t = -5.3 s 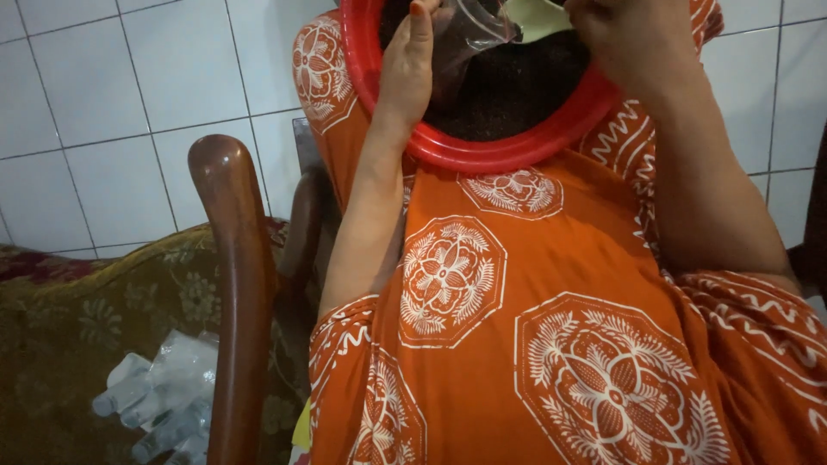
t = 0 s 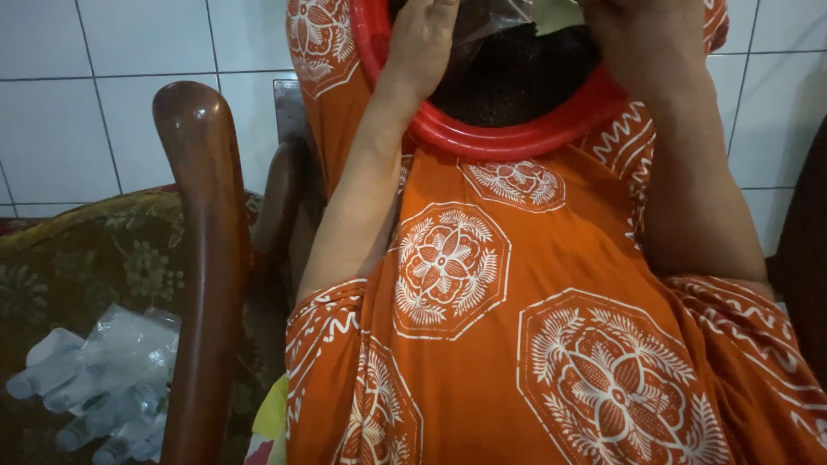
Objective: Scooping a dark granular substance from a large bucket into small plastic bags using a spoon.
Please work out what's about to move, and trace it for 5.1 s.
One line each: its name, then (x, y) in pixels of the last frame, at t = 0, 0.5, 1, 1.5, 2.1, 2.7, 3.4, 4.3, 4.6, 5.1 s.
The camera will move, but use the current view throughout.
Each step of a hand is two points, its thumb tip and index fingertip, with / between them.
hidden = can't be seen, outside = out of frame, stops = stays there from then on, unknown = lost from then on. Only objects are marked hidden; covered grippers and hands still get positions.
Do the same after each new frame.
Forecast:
small clear zip bag: hidden (481, 24) (492, 7) (490, 6) (467, 5) (470, 8) outside (487, 7) (489, 4) outside
pale green plastic spoon: hidden hidden hidden outside (535, 86) (535, 86) (544, 11) outside outside outside

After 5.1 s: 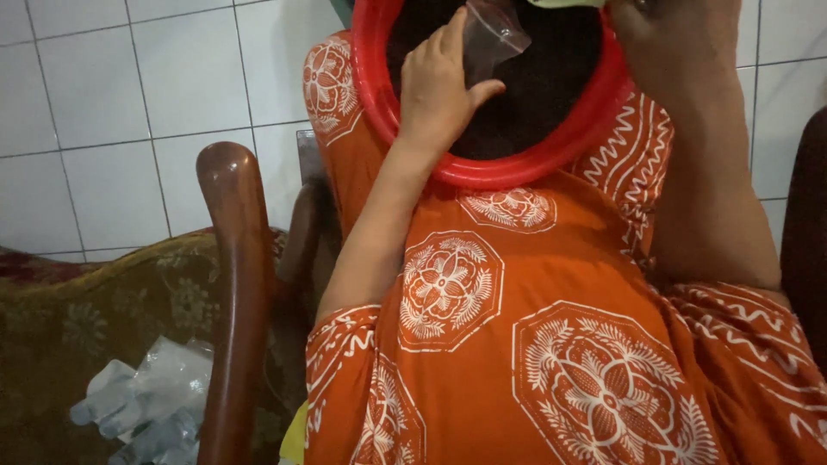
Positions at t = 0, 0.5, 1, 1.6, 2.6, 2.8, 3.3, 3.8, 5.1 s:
small clear zip bag: (488, 41) (482, 41) (483, 44) (478, 41) (482, 48) (482, 50) (480, 52) (479, 54) (469, 63)
pale green plastic spoon: (575, 3) (544, 9) (514, 40) (483, 32) (492, 42) (468, 49) (489, 77) (491, 48) (488, 52)
left hand: (503, 87)/(461, 10) (478, 68)/(459, 11) (498, 65)/(460, 13) (490, 56)/(458, 13) (467, 47)/(458, 16) (467, 47)/(460, 18) (467, 48)/(461, 15) (463, 46)/(460, 11) (430, 38)/outside
right hand: (631, 3)/(671, 15) (604, 15)/(603, 12) (580, 32)/(562, 20) outside (607, 17)/(594, 9) (590, 11)/(574, 11) (566, 54)/(549, 47) (608, 22)/(586, 9) (600, 22)/(583, 8)

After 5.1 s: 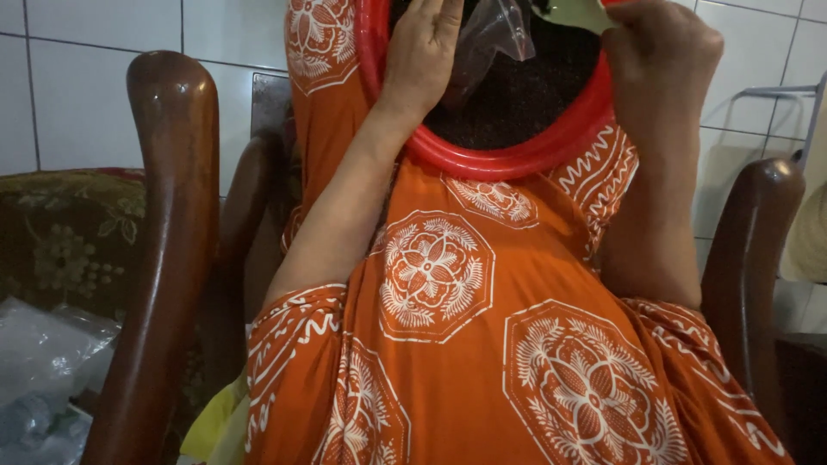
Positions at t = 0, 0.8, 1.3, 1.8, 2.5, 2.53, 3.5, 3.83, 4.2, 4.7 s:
small clear zip bag: (486, 41) (484, 42) (486, 39) (486, 32) (495, 23) (495, 23) (488, 28) stops
pale green plastic spoon: (581, 13) (541, 52) (592, 13) (561, 9) (577, 8) outside (554, 18) (542, 44) (582, 1) (573, 5)
right hand: (620, 35)/(609, 16) (569, 59)/(557, 49) (637, 39)/(615, 19) (587, 34)/(586, 35) (612, 21)/(594, 12) (619, 16)/(602, 6) (584, 40)/(577, 36) (575, 50)/(562, 45) (626, 24)/(609, 13) (621, 19)/(599, 21)

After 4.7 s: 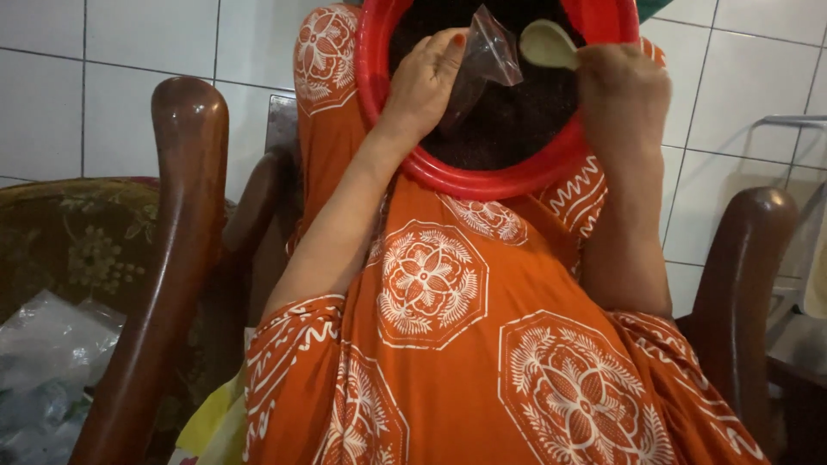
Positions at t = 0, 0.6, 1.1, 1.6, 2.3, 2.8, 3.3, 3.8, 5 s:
pale green plastic spoon: (556, 48) (533, 85) (547, 36) (538, 83) (567, 39) (541, 71) (552, 76) (565, 41) (548, 38)
right hand: (598, 62)/(579, 63) (569, 90)/(551, 80) (589, 49)/(578, 49) (565, 85)/(556, 82) (604, 53)/(595, 46) (575, 76)/(562, 75) (594, 84)/(576, 71) (600, 50)/(595, 55) (587, 54)/(582, 52)

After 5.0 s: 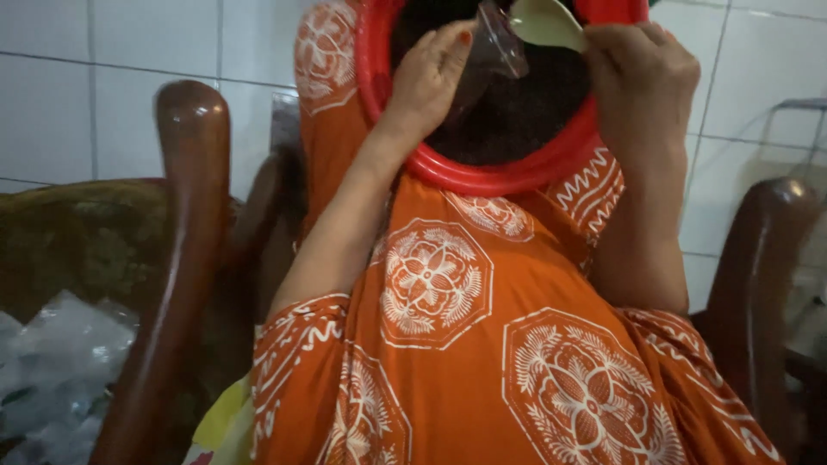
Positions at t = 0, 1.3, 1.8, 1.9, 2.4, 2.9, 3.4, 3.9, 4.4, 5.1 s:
pale green plastic spoon: (554, 27) (556, 24) (553, 76) (550, 82) (576, 32) (562, 51) (560, 69) (559, 21) (539, 73) (566, 27)
right hand: (595, 43)/(589, 41) (595, 33)/(585, 30) (600, 96)/(596, 99) (588, 79)/(573, 86) (616, 49)/(602, 39) (604, 77)/(598, 70) (602, 71)/(582, 64) (594, 38)/(590, 28) (570, 76)/(557, 72) (593, 52)/(593, 39)

